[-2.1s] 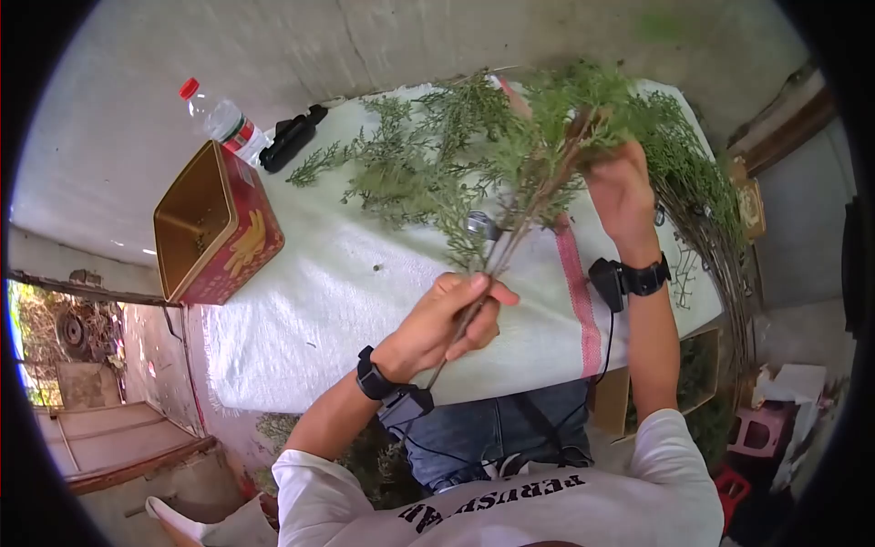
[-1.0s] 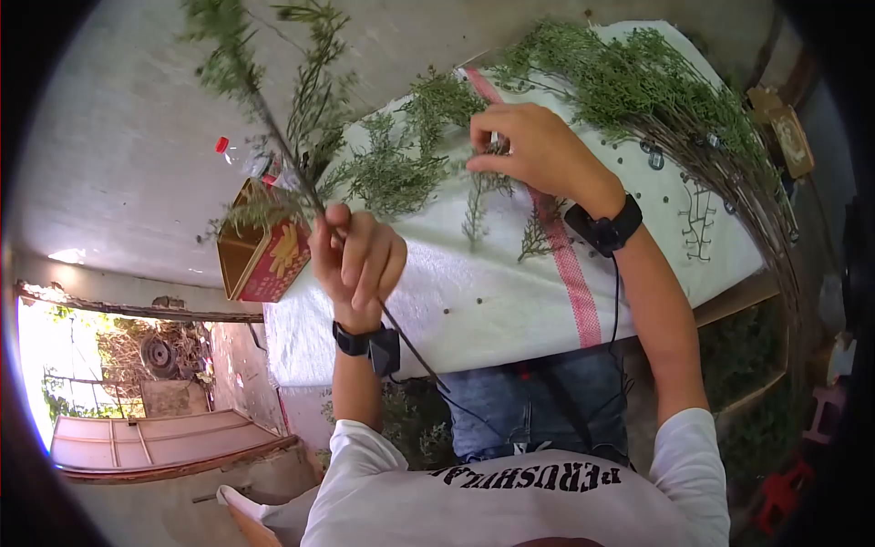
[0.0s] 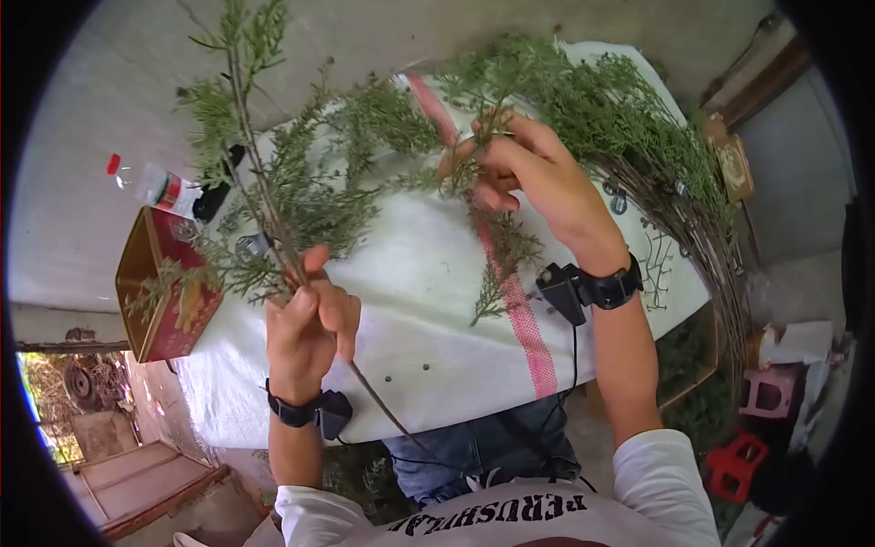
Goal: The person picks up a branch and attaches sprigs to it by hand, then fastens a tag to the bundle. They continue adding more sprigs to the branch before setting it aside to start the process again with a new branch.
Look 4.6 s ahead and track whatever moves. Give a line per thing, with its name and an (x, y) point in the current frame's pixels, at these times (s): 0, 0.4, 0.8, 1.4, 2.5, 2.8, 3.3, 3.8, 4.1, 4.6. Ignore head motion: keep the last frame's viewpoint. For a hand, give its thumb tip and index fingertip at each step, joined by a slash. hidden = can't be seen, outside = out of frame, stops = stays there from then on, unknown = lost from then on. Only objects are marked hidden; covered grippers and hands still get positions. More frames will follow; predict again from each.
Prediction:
long artificial cypress branch with tag: (271, 212) (308, 215) (308, 230) (341, 223) (349, 250) (351, 250) (353, 248) (356, 242) (358, 248) (358, 253)
green cypress sprig with berry: (472, 150) (449, 142) (415, 183) (429, 192) (389, 213) (397, 218) (401, 220) (407, 218) (403, 237) (410, 238)
left hand: (303, 286)/(328, 231) (325, 293)/(355, 247) (324, 260)/(353, 218) (359, 272)/(388, 260) (356, 269)/(384, 276) (361, 274)/(385, 280) (373, 278)/(394, 288) (369, 279)/(397, 277) stops
right hand: (491, 148)/(478, 138) (433, 220)/(420, 145) (413, 257)/(394, 184) (398, 235)/(402, 176) (389, 241)/(384, 222) (390, 252)/(384, 214) (382, 251)/(393, 214) (390, 257)/(385, 237) (381, 260)/(382, 237) (381, 259)/(386, 239)

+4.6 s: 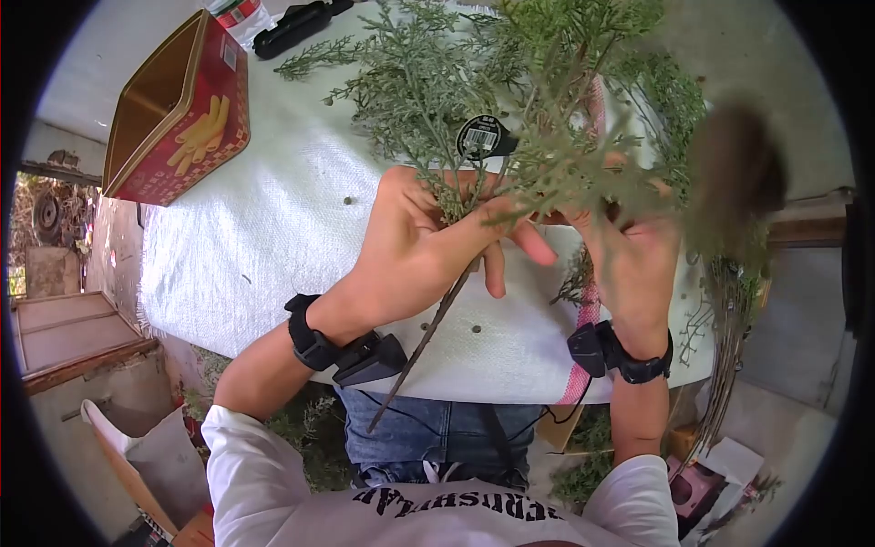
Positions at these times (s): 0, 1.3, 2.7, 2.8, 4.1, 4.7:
long artificial cypress branch with tag: (520, 164) (521, 158) (501, 142) (506, 142) (509, 149) (511, 136)
green cypress sprig with berry: (602, 185) (627, 183) (608, 176) stops
left hand: (521, 203)/(540, 217) (531, 199)/(545, 219) (509, 188)/(492, 201) (512, 187)/(496, 202) (511, 188)/(498, 206) (520, 185)/(510, 208)

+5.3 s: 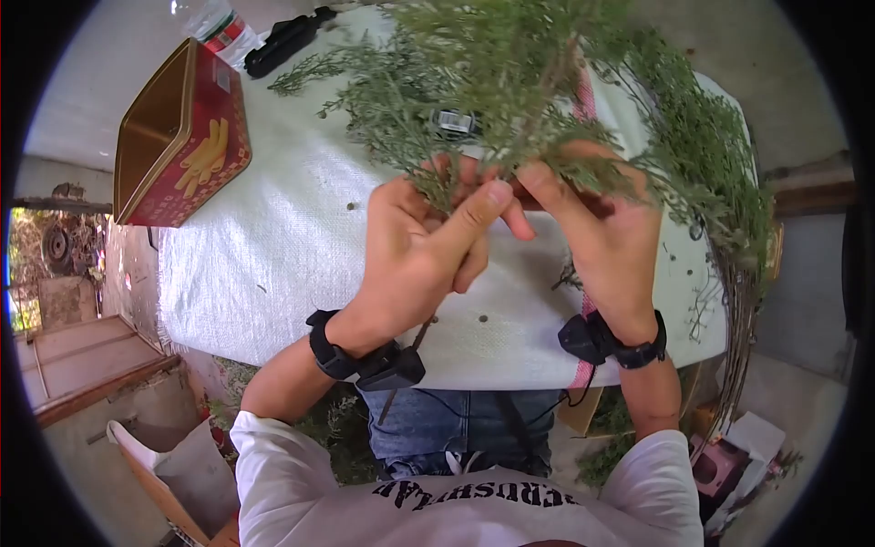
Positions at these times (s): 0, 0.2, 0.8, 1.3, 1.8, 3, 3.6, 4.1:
long artificial cypress branch with tag: (492, 137) (493, 136) (445, 69) (454, 86) (432, 89) (456, 126) (463, 127) (441, 90)
green cypress sprig with berry: (595, 171) (604, 174) (549, 156) (506, 271) (488, 238) (535, 336) (517, 366) (503, 279)
green cypress sprig: hidden hidden hidden (667, 96) (620, 36) (558, 111) (574, 130) (645, 188)
left hand: (500, 191)/(504, 201) (495, 186)/(507, 176) (427, 145)/(455, 115) (453, 156)/(470, 143) (431, 137)/(459, 138) (453, 175)/(478, 179) (460, 181)/(467, 174) (433, 140)/(441, 154)
right hand: (536, 172)/(532, 157) (586, 177)/(574, 154) (642, 155)/(638, 139) (703, 123)/(703, 111) (636, 92)/(607, 73) (509, 139)/(478, 131) (498, 158)/(466, 136) (610, 189)/(607, 169)

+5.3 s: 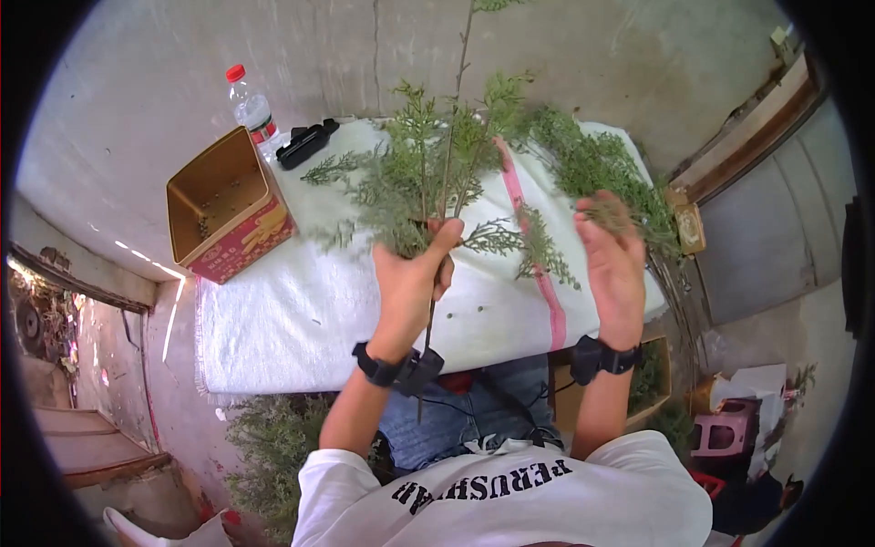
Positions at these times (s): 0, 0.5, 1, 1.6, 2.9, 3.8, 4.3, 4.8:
long artificial cypress branch with tag: (435, 198) (495, 257) (549, 265) (562, 277) (484, 296) (395, 327) stops
green cypress sprig: (622, 222) (593, 260) (628, 268) (636, 272) (550, 290) (446, 282) (448, 274) (444, 281)
left hand: (459, 224)/(446, 236) (497, 291)/(478, 297) (536, 301)/(525, 307) (544, 308)/(532, 314) (488, 322)/(474, 325) (379, 370)/(346, 355) (439, 336)/(422, 317) (444, 333)/(418, 315)
right hand: (587, 224)/(589, 196) (561, 255)/(554, 230) (596, 265)/(588, 247) (608, 271)/(607, 248) (523, 292)/(521, 284) (430, 296)/(420, 290) stops

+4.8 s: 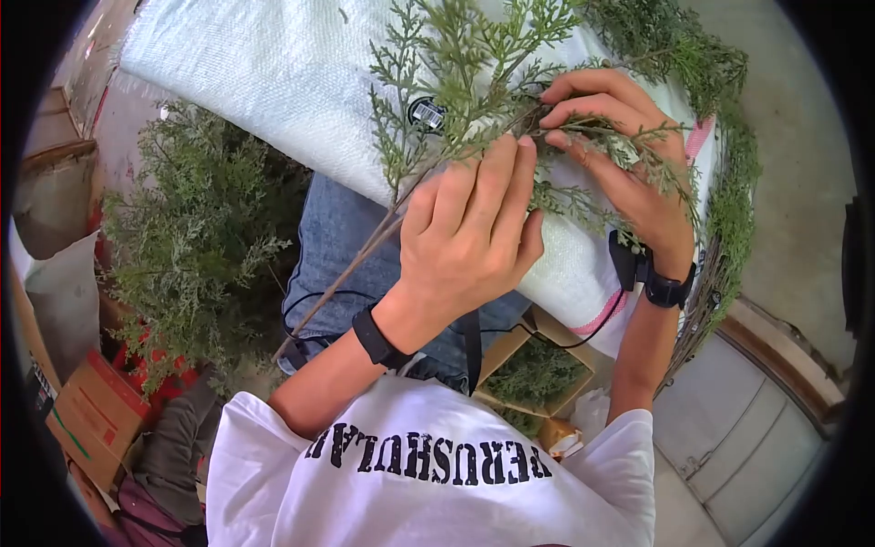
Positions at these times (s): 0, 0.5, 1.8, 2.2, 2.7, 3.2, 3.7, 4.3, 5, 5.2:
long artificial cypress branch with tag: (465, 130) (461, 145) (455, 148) (458, 146) (460, 143) (513, 120) (619, 243) (342, 182) hidden hidden
green cypress sprig: (615, 148) (619, 150) (603, 149) (598, 148) (596, 163) (598, 196) hidden hidden hidden hidden
small dark cypress sprig: (685, 208) (685, 208) (685, 208) (685, 208) (685, 208) (685, 208) (685, 208) (668, 219) (703, 166) (754, 219)
left hand: (522, 206)/(520, 145) (521, 209)/(517, 147) (515, 206)/(512, 149) (511, 206)/(511, 150) (512, 208)/(510, 151) (538, 247)/(552, 174) (488, 255)/(487, 221) (268, 276)/(274, 250) unknown
right hand: (568, 135)/(564, 116) (566, 141)/(561, 121) (558, 137)/(548, 114) (557, 138)/(546, 115) (558, 147)/(543, 119) (596, 154)/(585, 126) (629, 335)/(648, 317) (697, 288)/(707, 268) (741, 172)/(741, 149) (810, 259)/(810, 214)

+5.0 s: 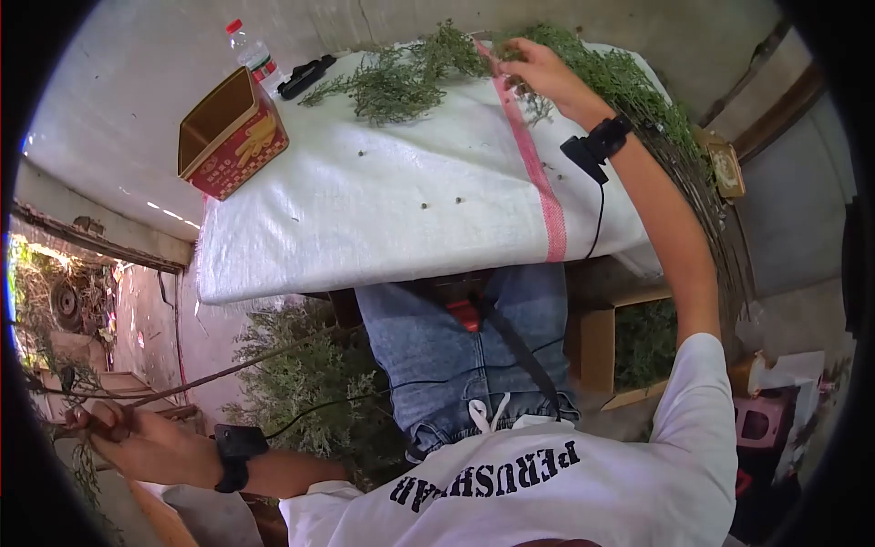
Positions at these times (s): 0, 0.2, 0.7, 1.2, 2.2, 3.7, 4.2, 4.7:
long artificial cypress branch with tag: (75, 403) (90, 305) (424, 310) (451, 332) (463, 332) (467, 338) stops
small dark cypress sprig: (526, 89) (554, 64) (719, 152) (532, 313) (533, 324) (531, 333) stops
left hand: (90, 411)/(86, 398) (115, 332)/(114, 323) (379, 329)/(383, 321) (434, 354)/(438, 340) (444, 358)/(454, 333) (450, 369)/(462, 343) stops
right hand: (499, 70)/(494, 60) (528, 31)/(507, 22) (736, 94)/(693, 132) (485, 329)/(485, 319) (501, 337)/(489, 325) (501, 343)/(492, 321) (500, 340)/(485, 304) (499, 342)/(484, 305)

